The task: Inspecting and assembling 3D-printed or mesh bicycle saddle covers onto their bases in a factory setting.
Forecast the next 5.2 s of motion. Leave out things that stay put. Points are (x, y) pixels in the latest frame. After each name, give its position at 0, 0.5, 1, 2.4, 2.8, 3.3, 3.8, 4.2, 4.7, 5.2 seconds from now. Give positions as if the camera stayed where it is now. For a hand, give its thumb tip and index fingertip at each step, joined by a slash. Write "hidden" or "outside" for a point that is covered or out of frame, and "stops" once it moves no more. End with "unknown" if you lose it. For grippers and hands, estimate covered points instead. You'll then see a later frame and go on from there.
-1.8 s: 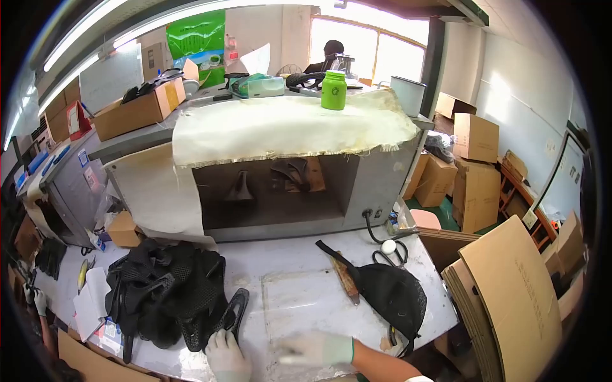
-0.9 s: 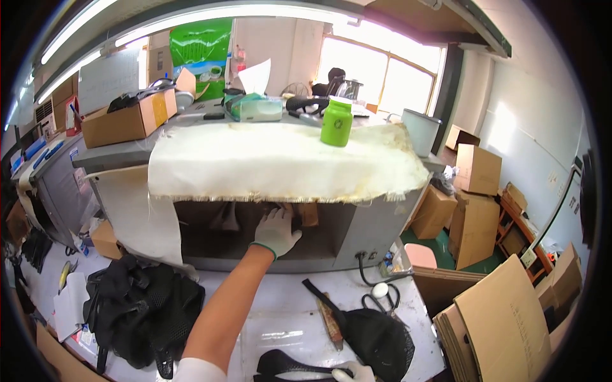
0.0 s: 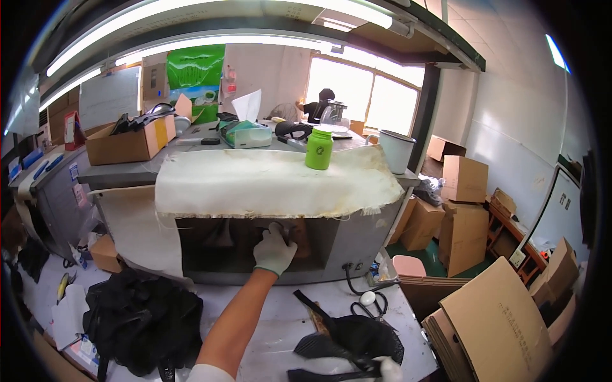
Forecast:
black honeycomb mesh saddle cover: (327, 357) (255, 364) stops
black saddle base with rails: (221, 235) (221, 235) (211, 259) hidden hidden hidden (294, 336) (310, 350) outside outside
black saddle base with rails: hidden hidden hidden hidden hidden hidden hidden hidden (221, 243) (232, 221)
left hand: (289, 246)/(269, 228) outside outside unknown
right hand: (383, 358)/(368, 361) (328, 262)/(313, 267) (236, 251)/(232, 253) unknown

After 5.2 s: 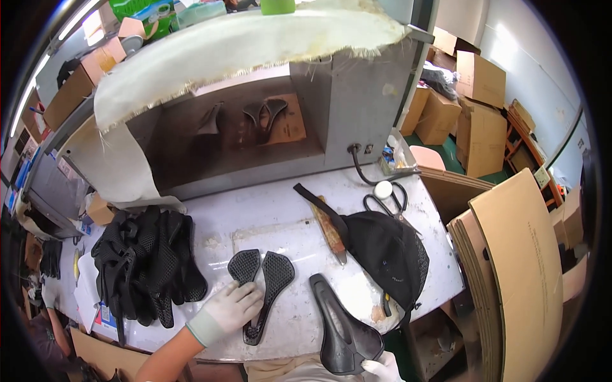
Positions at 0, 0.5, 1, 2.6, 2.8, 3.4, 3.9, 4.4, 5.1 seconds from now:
black honeycomb mesh saddle cover: (262, 286) (190, 317) (288, 349) (267, 322) (267, 321) (269, 343) (278, 351) stops
black saddle base with rails: (342, 329) (289, 342) (260, 316) (270, 360) (271, 361) (279, 380) (280, 380) stops
left hand: (246, 310)/(256, 305) (178, 327)/(159, 306) (269, 373)/(266, 361) (268, 349)/(257, 321) (269, 345)/(257, 316) (272, 337)/(265, 302) stops
right hand: (361, 365)/(353, 353) outside/(288, 373) (305, 359)/(313, 319) (289, 351)/(280, 317) (287, 352)/(281, 318) (286, 343)/(281, 313) outside/(294, 367) outside/(296, 376) outside/(291, 373)

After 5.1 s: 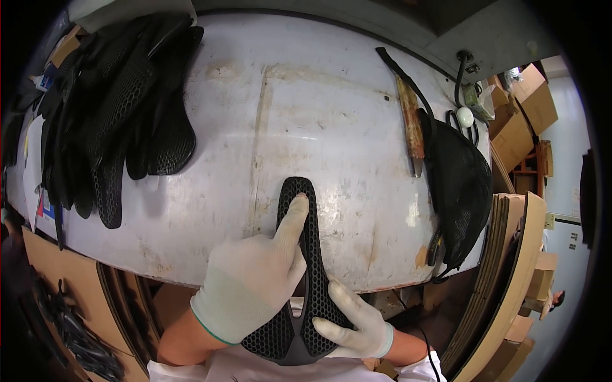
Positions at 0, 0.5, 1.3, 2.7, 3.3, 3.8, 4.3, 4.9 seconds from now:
black honeycomb mesh saddle cover: (304, 286) (306, 286) (289, 288) (292, 282) (277, 326) (292, 340) (298, 360) (283, 377)
black saddle base with rails: (297, 342) (298, 342) (298, 340) (296, 333) (288, 374) (292, 358) (295, 341) (273, 337)
left hand: (289, 252)/(300, 197) (284, 254)/(299, 203) (265, 360)/(279, 315) (263, 339)/(257, 288) (278, 331)/(271, 287) (287, 354)/(283, 310) (279, 360)/(290, 340) (278, 371)/(283, 351)
right hand: (317, 341)/(307, 322) (330, 334)/(314, 320) (324, 338)/(316, 317) (321, 331)/(310, 316) (330, 375)/(316, 356) (299, 353)/(286, 322) outside/(308, 347) outside/(306, 369)

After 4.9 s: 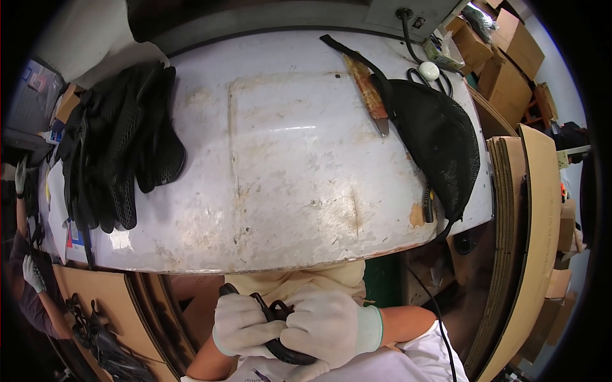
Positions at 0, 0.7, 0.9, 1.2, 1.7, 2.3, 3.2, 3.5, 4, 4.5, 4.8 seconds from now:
black honeycomb mesh saddle cover: (285, 351) (282, 337) (284, 335) (266, 326) (271, 324) (273, 328) (264, 334) (256, 325) (254, 332) (250, 333) (249, 339)
black saddle base with rails: (273, 310) (250, 303) (242, 299) (243, 304) (263, 304) (269, 306) (257, 300) (254, 294) (250, 301) (247, 305) (250, 310)
left hand: (284, 349)/(285, 326) (275, 331)/(280, 314) (268, 326)/(277, 311) (276, 346)/(261, 327) (193, 347)/(230, 312) (204, 347)/(238, 318) (249, 363)/(242, 328) (219, 351)/(224, 317) (206, 356)/(219, 322) (195, 352)/(214, 321) (192, 363)/(209, 328)
right hand: (286, 377)/(305, 340) (285, 349)/(306, 332) (285, 345)/(304, 328) (295, 343)/(314, 324) (361, 314)/(357, 298) (339, 337)/(345, 307) (296, 329)/(315, 293) (306, 331)/(311, 289) (304, 331)/(307, 298) (311, 342)/(303, 303) (310, 343)/(300, 305)

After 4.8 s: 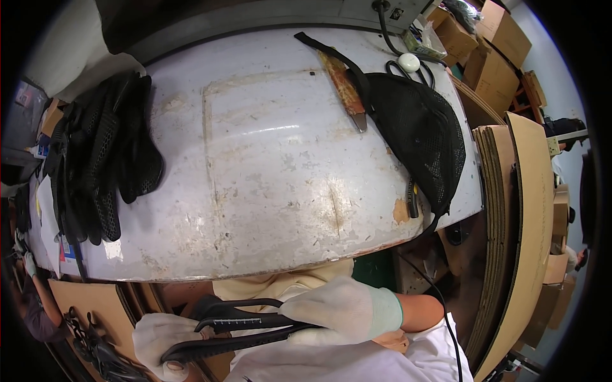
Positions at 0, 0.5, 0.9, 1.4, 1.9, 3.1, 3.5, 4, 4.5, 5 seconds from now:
black honeycomb mesh saddle cover: (234, 344) (253, 332) (267, 306) (260, 305) (256, 307) (251, 304) (247, 292) (247, 291) (249, 297) (248, 297)
black saddle base with rails: (234, 315) (239, 297) (263, 268) (260, 264) (256, 266) (258, 263) (258, 255) (255, 252) (245, 260) (245, 259)
left hand: (179, 369)/(196, 334) (230, 362)/(225, 324) (258, 334)/(246, 300) (235, 323)/(238, 301) (243, 322)/(233, 301) (275, 315)/(220, 303) (255, 313)/(223, 285) (258, 305)/(226, 284) (257, 311)/(213, 295) (262, 309)/(212, 294)
right hand: (296, 346)/(284, 308) (276, 332)/(302, 290) (292, 310)/(332, 283) (287, 311)/(341, 291) (288, 315)/(337, 286) (289, 307)/(322, 280) (285, 294)/(321, 273) (272, 298)/(321, 270) (276, 296)/(306, 277) (275, 297)/(311, 275)

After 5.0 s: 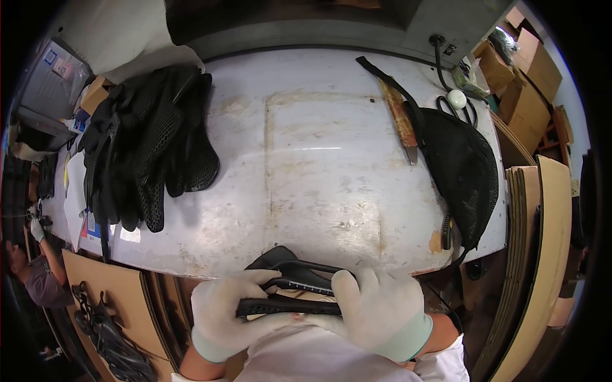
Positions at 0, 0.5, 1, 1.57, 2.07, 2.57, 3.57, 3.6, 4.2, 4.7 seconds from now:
black honeycomb mesh saddle cover: (289, 307) (288, 281) (278, 259) (273, 261) (257, 255) (260, 255) (289, 249) (287, 250) (303, 328) (304, 346)
black saddle base with rails: (292, 270) (307, 259) (303, 308) (297, 307) (289, 309) (287, 309) (280, 299) (274, 298) (297, 311) (316, 320)
left hand: (299, 319)/(255, 300) (293, 305)/(237, 255) (301, 343)/(264, 251) (305, 335)/(254, 252) (292, 333)/(224, 246) (312, 331)/(221, 245) (298, 302)/(267, 250) (297, 305)/(266, 251) (275, 356)/(301, 318) (293, 365)/(302, 337)
right hand: (314, 309)/(352, 292) (317, 301)/(355, 271) (329, 296)/(297, 280) (323, 306)/(297, 272) (334, 320)/(291, 280) (344, 310)/(291, 285) (313, 334)/(291, 293) (310, 336)/(292, 292) (338, 338)/(330, 317) (338, 359)/(339, 335)

